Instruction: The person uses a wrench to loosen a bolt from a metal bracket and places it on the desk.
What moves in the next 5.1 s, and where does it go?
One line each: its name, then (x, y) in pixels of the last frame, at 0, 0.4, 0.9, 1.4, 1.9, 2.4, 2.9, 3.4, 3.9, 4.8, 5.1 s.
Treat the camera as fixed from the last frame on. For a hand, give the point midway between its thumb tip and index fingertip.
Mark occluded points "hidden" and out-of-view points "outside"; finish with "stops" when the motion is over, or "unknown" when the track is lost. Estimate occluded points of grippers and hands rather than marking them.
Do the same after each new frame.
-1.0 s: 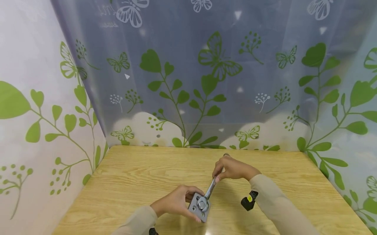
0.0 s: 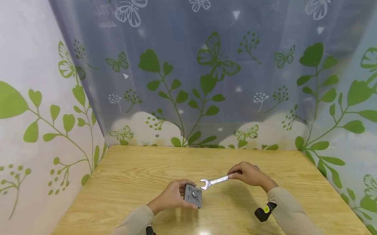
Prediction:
silver combination wrench: (227, 178) (222, 187) (207, 197) (203, 198) (202, 202) (208, 200) (211, 191) (211, 188) (216, 183) (241, 190) (247, 192)
gray square metal bracket: (193, 196) (187, 186) (186, 184) (183, 182) (185, 183) (185, 187) (188, 196) (194, 210) (200, 214) (186, 194) (186, 191)
silver hex bolt: (194, 195) (188, 183) (189, 181) (188, 179) (186, 182) (188, 186) (191, 194) (198, 208) (203, 212) (188, 192) (187, 188)
left hand: (196, 192) (191, 182) (190, 180) (189, 177) (187, 178) (191, 183) (193, 193) (198, 206) (203, 209) (191, 190) (188, 186)
right hand: (225, 174) (222, 185) (210, 196) (203, 199) (200, 202) (208, 199) (213, 187) (212, 184) (213, 181) (240, 188) (244, 192)

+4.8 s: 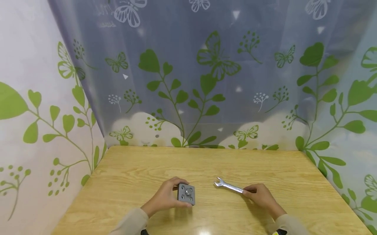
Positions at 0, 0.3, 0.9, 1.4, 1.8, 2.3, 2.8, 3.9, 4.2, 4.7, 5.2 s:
gray square metal bracket: (186, 195) (185, 191) (184, 188) (185, 188) (190, 191) (192, 193) stops
silver hex bolt: (188, 193) (187, 189) (185, 186) (186, 187) (191, 189) (196, 192) stops
left hand: (190, 190) (188, 186) (187, 184) (188, 184) (192, 186) (196, 189) (197, 188) stops
right hand: (240, 188) (244, 192) (244, 196) (241, 193) (212, 184) (195, 185) (196, 187) (195, 189) (195, 183) (196, 186) (197, 189)

